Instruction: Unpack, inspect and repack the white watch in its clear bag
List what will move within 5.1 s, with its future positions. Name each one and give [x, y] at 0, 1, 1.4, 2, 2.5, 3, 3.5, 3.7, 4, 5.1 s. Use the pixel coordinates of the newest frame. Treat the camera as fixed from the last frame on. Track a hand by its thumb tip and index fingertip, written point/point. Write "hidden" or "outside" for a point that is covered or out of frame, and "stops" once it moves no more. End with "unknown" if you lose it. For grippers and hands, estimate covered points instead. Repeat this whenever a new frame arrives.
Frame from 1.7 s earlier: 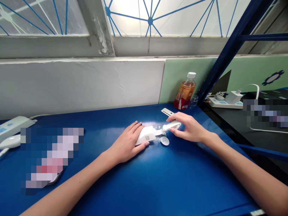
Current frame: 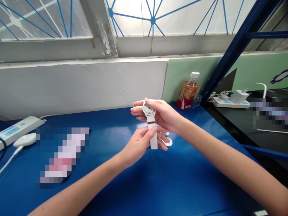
left hand: [158, 126]/[168, 134] [156, 125]/[167, 136] [154, 124]/[165, 136] [155, 128]/[167, 139] [155, 131]/[166, 140] [155, 130]/[165, 137] [155, 131]/[166, 138] [155, 130]/[165, 137] [155, 126]/[161, 132] [157, 131]/[166, 136]
right hand: [144, 100]/[136, 106] [149, 105]/[141, 110] [150, 103]/[139, 106] [150, 104]/[139, 107] [153, 100]/[136, 112] [155, 96]/[136, 110] [155, 96]/[135, 111] [155, 100]/[135, 109] [151, 103]/[140, 106] [147, 108]/[136, 108]

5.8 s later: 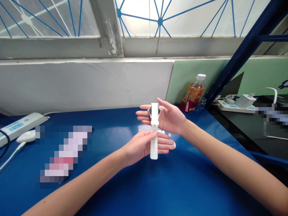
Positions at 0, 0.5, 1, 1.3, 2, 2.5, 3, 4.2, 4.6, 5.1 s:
white wristwatch: [154, 111] [158, 106] [164, 102] [159, 106] [153, 121] [152, 121] [152, 120] [164, 129] [171, 127] [166, 130]
clear bag with white card and round tag: [147, 130] [147, 130] [147, 130] [147, 130] [147, 130] hidden hidden [156, 141] [155, 139] [153, 135]
left hand: [161, 131]/[171, 138] [152, 122]/[165, 136] [131, 112]/[155, 121] [142, 115]/[160, 121] [164, 130]/[167, 137] [161, 127]/[166, 137] [160, 127]/[166, 138] [158, 142]/[157, 125] [157, 147]/[156, 132] [154, 142]/[153, 130]
right hand: [157, 101]/[141, 108] [160, 97]/[149, 98] [167, 89]/[167, 95] [159, 97]/[160, 102] [151, 102]/[141, 111] [148, 108]/[139, 112] [149, 107]/[142, 111] [168, 129]/[164, 126] [176, 124]/[172, 125] [168, 129]/[166, 126]

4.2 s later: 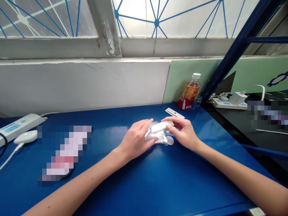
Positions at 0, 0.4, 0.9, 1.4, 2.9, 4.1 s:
white wristwatch: [163, 126] [169, 124] [165, 127] [165, 128] hidden hidden
left hand: [157, 138]/[156, 122] [156, 143]/[155, 129] [153, 139]/[152, 127] stops
right hand: [166, 125]/[162, 123] [174, 121]/[170, 122] [167, 125]/[164, 123] [168, 132]/[162, 126] [168, 136]/[157, 120] [164, 132]/[159, 128]

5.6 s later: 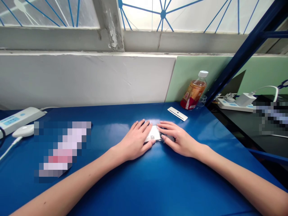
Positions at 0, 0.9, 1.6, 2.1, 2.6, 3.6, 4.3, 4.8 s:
white wristwatch: hidden hidden hidden [167, 127] [161, 130] stops
clear bag with white card and round tag: [153, 133] [154, 133] [158, 130] [165, 133] [164, 139] [161, 138] stops
left hand: [155, 142]/[153, 126] [155, 141]/[153, 125] [151, 140]/[153, 122] [149, 143]/[150, 116] [157, 157]/[157, 123] [156, 153]/[156, 126] [158, 155]/[156, 125] [158, 152]/[155, 124]
right hand: [163, 137]/[155, 131] [167, 129]/[159, 125] [171, 127]/[167, 126] [172, 120]/[169, 119] [165, 124]/[163, 122] [170, 155]/[163, 124] [170, 153]/[163, 122] [169, 152]/[163, 122]

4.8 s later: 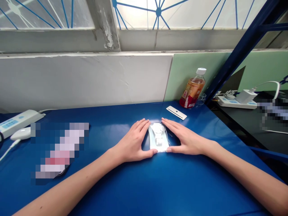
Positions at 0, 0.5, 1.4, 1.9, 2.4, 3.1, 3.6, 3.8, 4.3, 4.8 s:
white wristwatch: [157, 130] [157, 130] [160, 132] [163, 133] [164, 133] [164, 133] [164, 133] [164, 133] [164, 132] hidden
clear bag with white card and round tag: [158, 137] [158, 137] [155, 133] [156, 134] [157, 134] [157, 134] [157, 134] [157, 134] [157, 132] [157, 131]
left hand: [156, 152]/[153, 123] [156, 152]/[153, 124] [153, 141]/[153, 125] [155, 144]/[150, 125] [153, 147]/[148, 125] [152, 147]/[147, 126] [153, 147]/[147, 127] [153, 147]/[149, 124] [151, 139]/[150, 127] [149, 139]/[148, 116]
right hand: [168, 152]/[161, 121] [168, 150]/[161, 121] [169, 135]/[165, 132] [168, 139]/[162, 123] [168, 142]/[163, 122] [171, 144]/[164, 122] [171, 143]/[164, 122] [170, 143]/[164, 122] [171, 138]/[161, 128] [170, 130]/[165, 121]

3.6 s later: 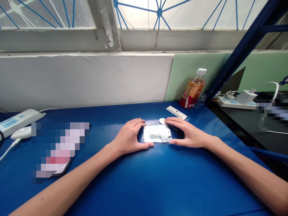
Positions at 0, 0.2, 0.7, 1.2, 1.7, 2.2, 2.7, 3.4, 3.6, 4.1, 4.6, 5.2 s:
left hand: [153, 147]/[148, 126] [153, 147]/[149, 124] [151, 139]/[150, 127] [150, 139]/[149, 116] [152, 142]/[151, 125] [157, 143]/[154, 125] [156, 142]/[157, 127] [155, 142]/[157, 128] [153, 142]/[155, 128] [157, 144]/[153, 127] [157, 143]/[156, 128] [155, 141]/[154, 126]
right hand: [171, 143]/[164, 122] [171, 143]/[164, 122] [171, 137]/[162, 128] [170, 130]/[166, 121] [167, 145]/[160, 125] [165, 141]/[161, 126] [169, 133]/[159, 126] [170, 130]/[159, 128] [171, 133]/[161, 130] [171, 131]/[164, 131] [167, 138]/[162, 132] [171, 137]/[165, 128]

